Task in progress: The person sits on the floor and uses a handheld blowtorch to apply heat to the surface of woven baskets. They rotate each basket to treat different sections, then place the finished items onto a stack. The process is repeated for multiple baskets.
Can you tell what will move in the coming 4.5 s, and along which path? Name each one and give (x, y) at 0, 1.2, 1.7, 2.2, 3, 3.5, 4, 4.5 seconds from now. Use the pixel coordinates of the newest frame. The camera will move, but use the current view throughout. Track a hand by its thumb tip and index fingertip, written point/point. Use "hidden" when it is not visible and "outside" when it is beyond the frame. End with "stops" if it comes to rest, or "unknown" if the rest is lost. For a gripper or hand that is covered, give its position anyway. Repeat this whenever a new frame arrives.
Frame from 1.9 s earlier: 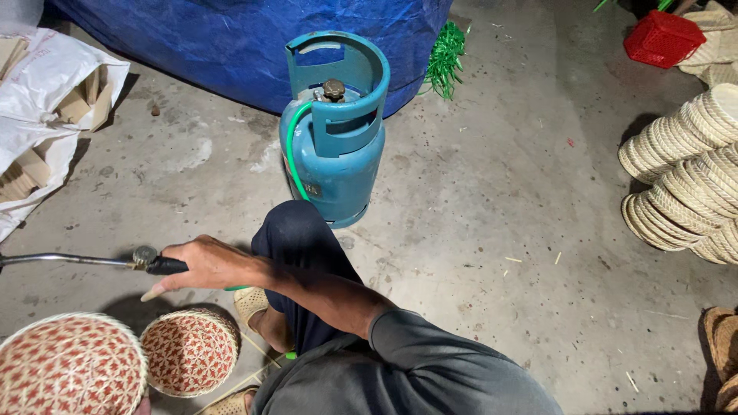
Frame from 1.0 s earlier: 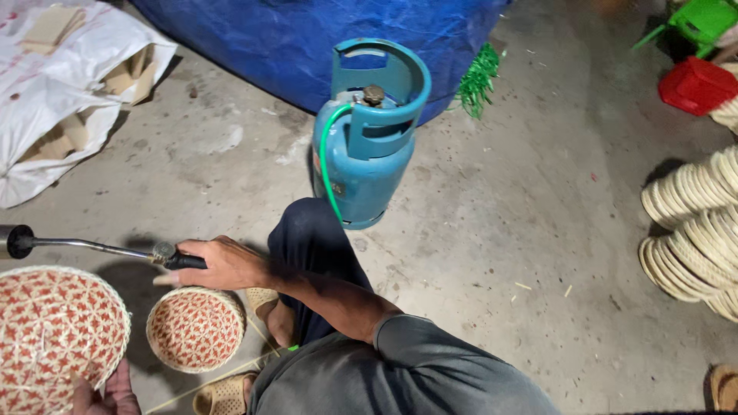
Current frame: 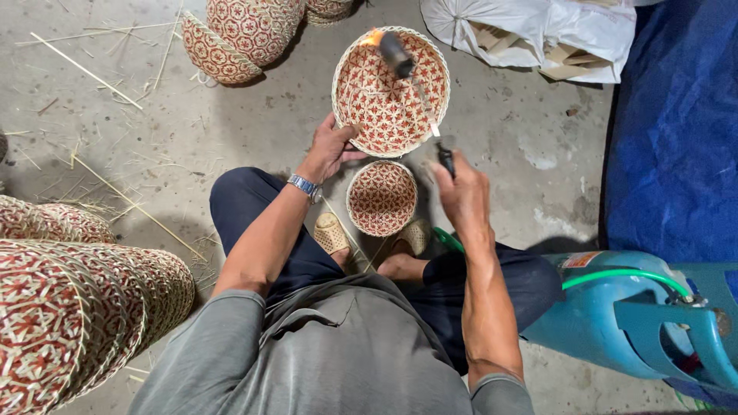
gas blowtorch: (424, 104) (479, 87) (493, 51) (440, 66) (378, 128) (384, 114) (406, 134) (384, 128)
red-patterned woven basket: (391, 92) (371, 101) (401, 137) (384, 166) (343, 71) (338, 64) (309, 51) (316, 62)
left hand: (358, 124)/(355, 108) (348, 149)/(345, 136) (338, 150)/(336, 132) (334, 164)/(342, 143) (311, 122)/(301, 105) (313, 124)/(294, 104) (297, 114)/(275, 98) (303, 123)/(280, 107)
right hand: (436, 166)/(447, 160) (445, 147)/(456, 162) (459, 131)/(478, 141) (439, 135)/(453, 140) (401, 175)/(416, 173) (399, 170)/(410, 172) (424, 189)/(434, 182) (404, 180)/(414, 177)

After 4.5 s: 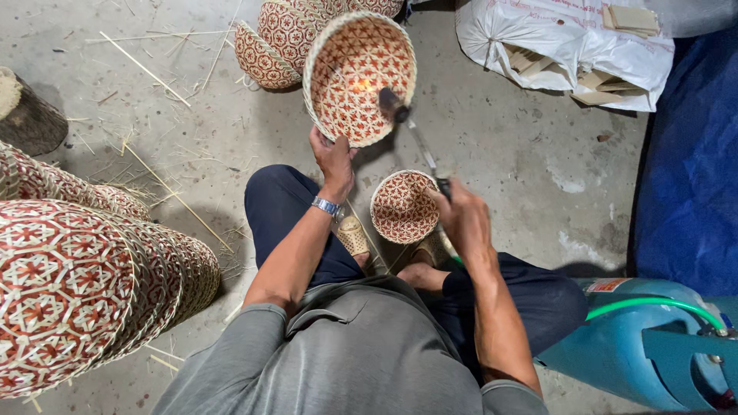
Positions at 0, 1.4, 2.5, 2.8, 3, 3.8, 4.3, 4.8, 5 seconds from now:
gas blowtorch: (420, 143) (466, 141) (428, 141) (493, 128) (504, 138) (467, 145) (447, 149) (426, 170) (460, 157)
red-patterned woven basket: (360, 80) (363, 96) (399, 127) (387, 151) (386, 184) (352, 103) (348, 94) (344, 79) (351, 78)
left hand: (342, 134)/(323, 118) (321, 116)/(322, 100) (352, 132)/(339, 103) (363, 170)/(357, 159) (355, 203)/(356, 189) (298, 90)/(313, 89) (295, 98)/(316, 85) (299, 92)/(312, 79) (297, 83)/(311, 72)
right hand: (434, 193)/(444, 192) (476, 193)/(492, 201) (451, 187)/(463, 184) (492, 186)/(500, 195) (499, 194)/(504, 205) (487, 197)/(495, 213) (474, 202)/(480, 216) (458, 217)/(458, 226) (479, 208)/(482, 224)

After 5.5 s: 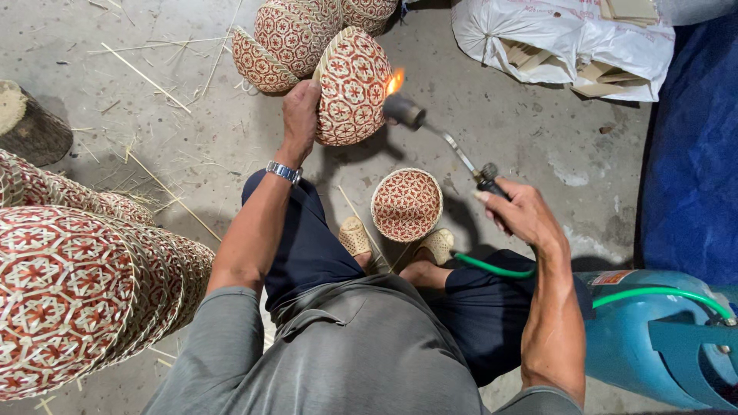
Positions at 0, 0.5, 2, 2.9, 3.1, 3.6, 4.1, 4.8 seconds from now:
gas blowtorch: (453, 145) (478, 117) (435, 106) (440, 107) (436, 109) (432, 112) stops
red-patterned woven basket: (352, 88) (356, 108) (166, 52) outside outside outside outside (50, 261)
left hand: (316, 82)/(329, 87) (310, 88)/(323, 99) (87, 152)/(32, 114) outside outside outside outside outside
right hand: (480, 196)/(490, 211) (503, 167)/(509, 183) (446, 162)/(449, 175) (451, 166)/(455, 177) stops

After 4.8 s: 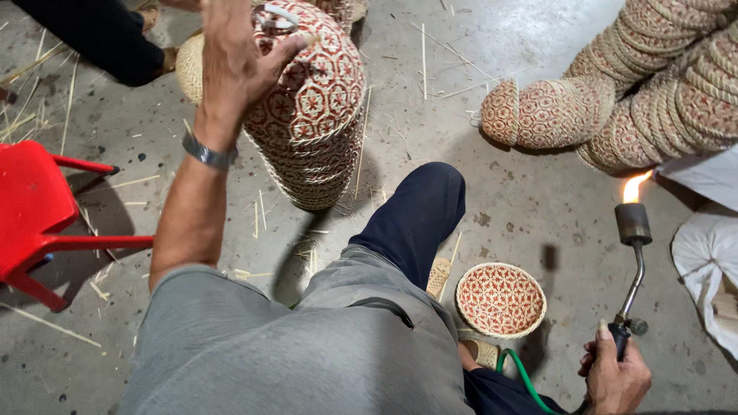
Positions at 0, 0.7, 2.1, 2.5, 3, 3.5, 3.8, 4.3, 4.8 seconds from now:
gas blowtorch: (638, 279) (725, 336) outside outside (608, 271) (616, 269) (619, 250) (633, 249) (670, 237)
red-patterned woven basket: (500, 300) (526, 307) (621, 299) (612, 279) (615, 234) (617, 224) (599, 229) (590, 223) (567, 216)
left hand: (303, 36)/outside (501, 304)/(493, 281) (562, 328)/(580, 294) (536, 268)/(542, 268) (549, 231)/(555, 221) (552, 226)/(557, 209) (543, 224)/(550, 214) (538, 218)/(545, 206) (521, 211)/(522, 199)
right hand: (604, 327)/(596, 338) (667, 364)/(652, 369) (650, 354)/(654, 371) (668, 338)/(658, 353) (587, 321)/(596, 326) (592, 313)/(599, 318) (604, 301)/(610, 307) (615, 300)/(623, 310) (628, 290)/(626, 302)

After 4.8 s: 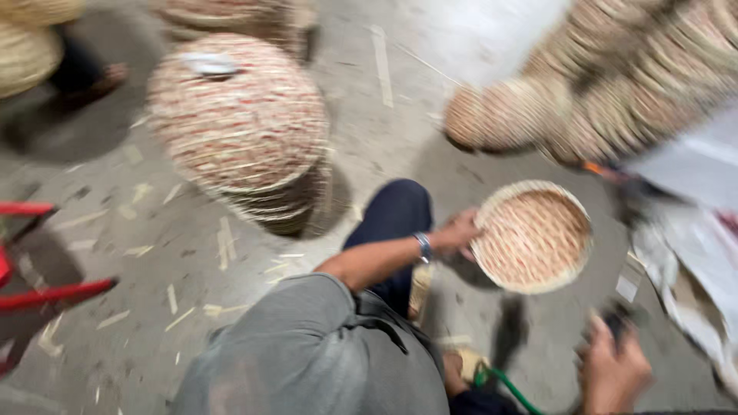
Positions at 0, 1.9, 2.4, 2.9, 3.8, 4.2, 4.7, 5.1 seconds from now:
gas blowtorch: (626, 259) hidden hidden (605, 229) (555, 213) (579, 231) (568, 255) (612, 235)
red-patterned woven basket: (532, 236) (497, 196) (513, 180) (501, 148) (525, 179) (513, 169) (502, 157) (501, 173)
left hand: (489, 230)/(490, 216) (468, 212)/(474, 190) (478, 195)/(491, 183) (456, 168)/(458, 156) (479, 198)/(482, 189) (474, 193)/(476, 187) (468, 187)/(469, 176) (479, 219)/(485, 214)

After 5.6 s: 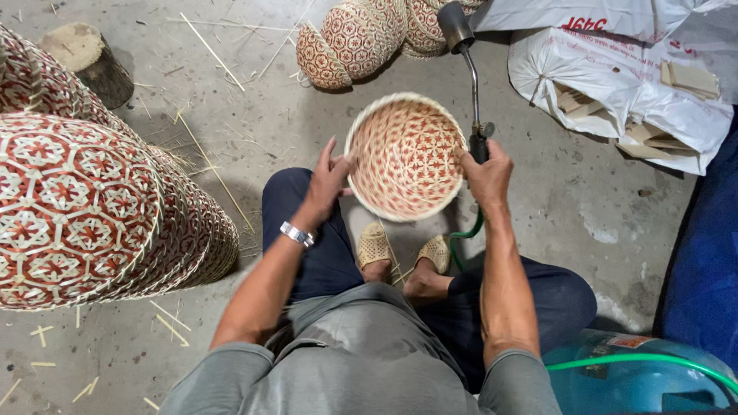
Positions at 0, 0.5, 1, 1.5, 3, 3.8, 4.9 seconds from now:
gas blowtorch: (474, 86) (455, 116) (420, 139) (412, 148) (415, 168) (453, 149) (469, 146)
red-patterned woven basket: (406, 157) (396, 148) (384, 125) (370, 105) (336, 79) (352, 86) (358, 106)
left hand: (353, 160)/(339, 143) (358, 170)/(364, 162) (349, 155)/(348, 143) (342, 147)/(330, 130) (320, 128)/(299, 114) (314, 111)/(318, 106) (313, 88)/(313, 87)
right hand: (458, 150)/(468, 152) (465, 175)/(468, 177) (431, 187)/(438, 190) (424, 192)/(433, 194) (439, 210)/(450, 216) (470, 188)/(481, 206) (486, 183)/(488, 201)

